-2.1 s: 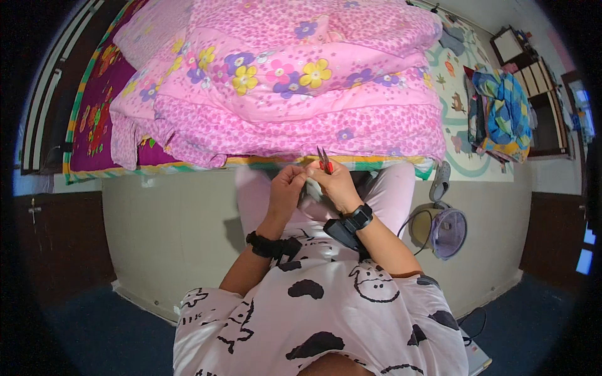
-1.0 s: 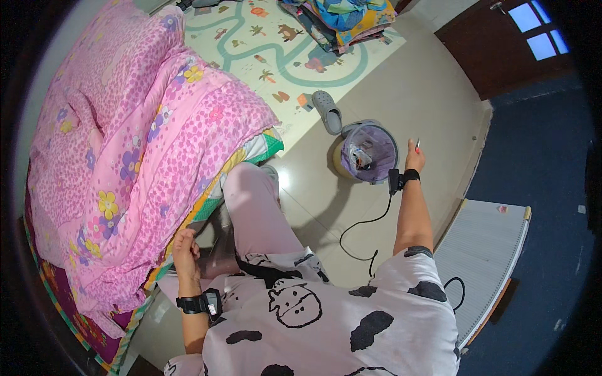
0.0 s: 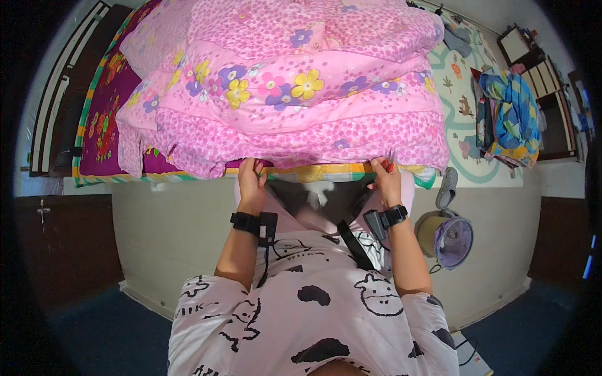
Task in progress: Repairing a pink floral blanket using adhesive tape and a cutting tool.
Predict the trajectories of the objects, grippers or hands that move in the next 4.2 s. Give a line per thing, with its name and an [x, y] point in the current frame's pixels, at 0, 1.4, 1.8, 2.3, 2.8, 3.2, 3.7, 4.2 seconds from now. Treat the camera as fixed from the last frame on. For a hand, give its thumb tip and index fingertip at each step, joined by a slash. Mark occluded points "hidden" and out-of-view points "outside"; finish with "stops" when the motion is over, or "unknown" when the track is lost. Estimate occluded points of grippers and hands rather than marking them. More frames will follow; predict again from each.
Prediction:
red-handled thread snips: [389, 164] [408, 187] [402, 189] [400, 193] [399, 193] [348, 199] [334, 195] [335, 195]
left hand: [251, 155]/[255, 159] [278, 177]/[288, 174] [320, 180]/[324, 180] [323, 180]/[325, 176] [323, 190]/[322, 186] [319, 187]/[320, 187] stops
right hand: [374, 161]/[375, 162] [394, 182]/[394, 180] [387, 187]/[388, 184] [383, 190]/[385, 186] [383, 189]/[385, 185] [345, 207]/[346, 203] [331, 203]/[332, 201] [331, 203]/[332, 199]

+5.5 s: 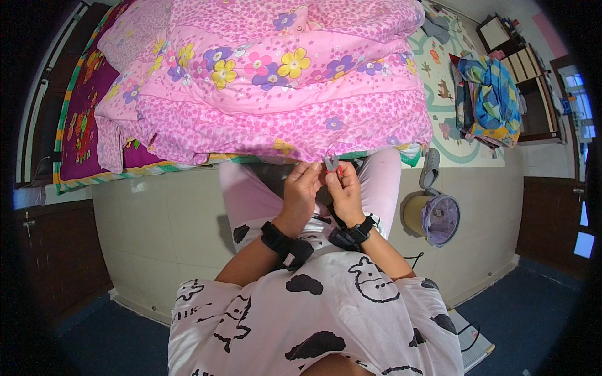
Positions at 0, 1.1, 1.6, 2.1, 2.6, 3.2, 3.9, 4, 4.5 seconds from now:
pink floral blanket: [266, 75] [269, 76] [272, 70] stops
red-handled thread snips: [334, 167] [328, 169] [410, 218] [442, 236] [381, 187] [360, 163] [373, 155] [373, 159] [403, 173]
loose white thread: hidden hidden [371, 178] hidden hidden [350, 159] [351, 173] [354, 173] [374, 169]
left hand: [313, 165]/[317, 165] [310, 164]/[314, 159] [337, 156]/[341, 155] [354, 140]/[357, 141] [346, 152]/[347, 155] [344, 160]/[350, 160] [341, 163]/[345, 162] [343, 163]/[347, 162] [355, 163]/[358, 163]
right hand: [328, 176]/[330, 167] [318, 167]/[318, 162] [393, 208]/[394, 211] [428, 229]/[427, 230] [389, 174]/[370, 180] [365, 153]/[351, 165] [367, 155]/[356, 161] [362, 163]/[354, 161] [392, 171]/[394, 175]

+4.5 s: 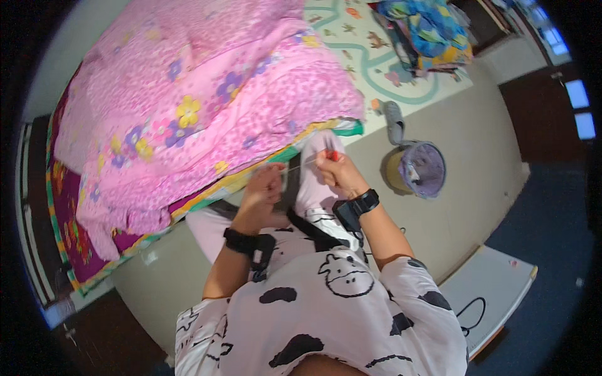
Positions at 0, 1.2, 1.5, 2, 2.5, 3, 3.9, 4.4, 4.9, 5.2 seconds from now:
pink floral blanket: [188, 113] [189, 110] [190, 107] [182, 94] [193, 122] [197, 121] [189, 123] stops
red-handled thread snips: [333, 154] [392, 132] [362, 110] [376, 96] [388, 134] [386, 136] [295, 159] [283, 184] [289, 181] [290, 181]
left hand: [276, 171]/[282, 169] [228, 151]/[239, 155] [221, 154]/[227, 152] [127, 183]/[127, 178] [203, 188]/[208, 184] [275, 168]/[277, 167] [259, 167]/[263, 164] [265, 182]/[267, 185] [251, 181]/[263, 182] [256, 180]/[266, 180]
right hand: [320, 158]/[324, 161] [385, 127]/[382, 130] [348, 106]/[353, 108] [357, 101]/[358, 96] [373, 136]/[372, 132] [375, 139]/[372, 134] [286, 164]/[289, 160] [281, 181]/[275, 173] [286, 180]/[281, 172] [289, 182]/[281, 172]

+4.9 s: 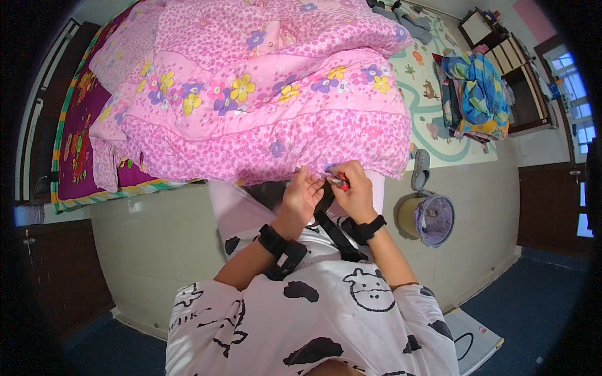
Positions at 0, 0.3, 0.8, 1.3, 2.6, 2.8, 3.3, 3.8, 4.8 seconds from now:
red-handled thread snips: [340, 183] [337, 184] [328, 192] [333, 202] [350, 180] [347, 177] [354, 185] [353, 192] [360, 157]
left hand: [300, 170]/[310, 175] [302, 171]/[310, 176] [303, 174]/[306, 176] [312, 177]/[313, 182] [304, 175]/[309, 170] [301, 172]/[308, 168] [296, 169]/[303, 170] [340, 163]/[345, 170] [339, 170]/[339, 173]
right hand: [336, 181]/[337, 173] [335, 185]/[334, 173] [330, 183]/[327, 174] [335, 191]/[334, 182] [346, 179]/[352, 165] [345, 175]/[349, 161] [355, 180]/[356, 170] [355, 185]/[357, 176] [351, 157]/[356, 156]

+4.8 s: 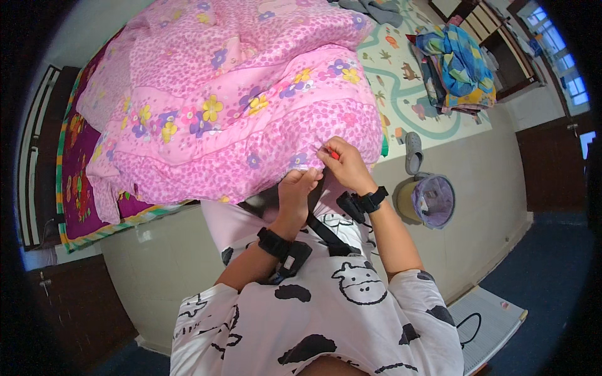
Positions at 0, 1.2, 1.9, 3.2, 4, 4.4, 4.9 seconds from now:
red-handled thread snips: [330, 152] [327, 170] [328, 170] [328, 171] [352, 171] [335, 165] [342, 174]
left hand: [312, 169]/[314, 172] [307, 167]/[309, 167] [307, 166]/[307, 171] [308, 167]/[308, 171] [306, 167]/[306, 170] stops
right hand: [321, 154]/[326, 152] [327, 177]/[333, 164] [325, 177]/[331, 166] [324, 176]/[331, 166] [330, 171]/[342, 159] [327, 174]/[335, 164] [343, 170]/[345, 162]

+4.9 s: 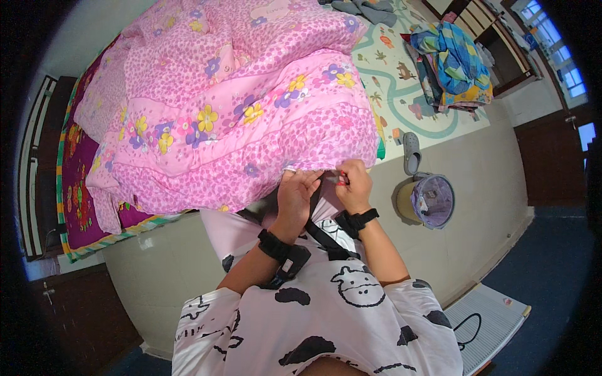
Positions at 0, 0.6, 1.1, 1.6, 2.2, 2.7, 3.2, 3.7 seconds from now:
left hand: [301, 171]/[301, 174] [322, 172]/[323, 177] stops
right hand: [340, 176]/[341, 168] [340, 183]/[346, 173] [331, 187]/[338, 183] stops

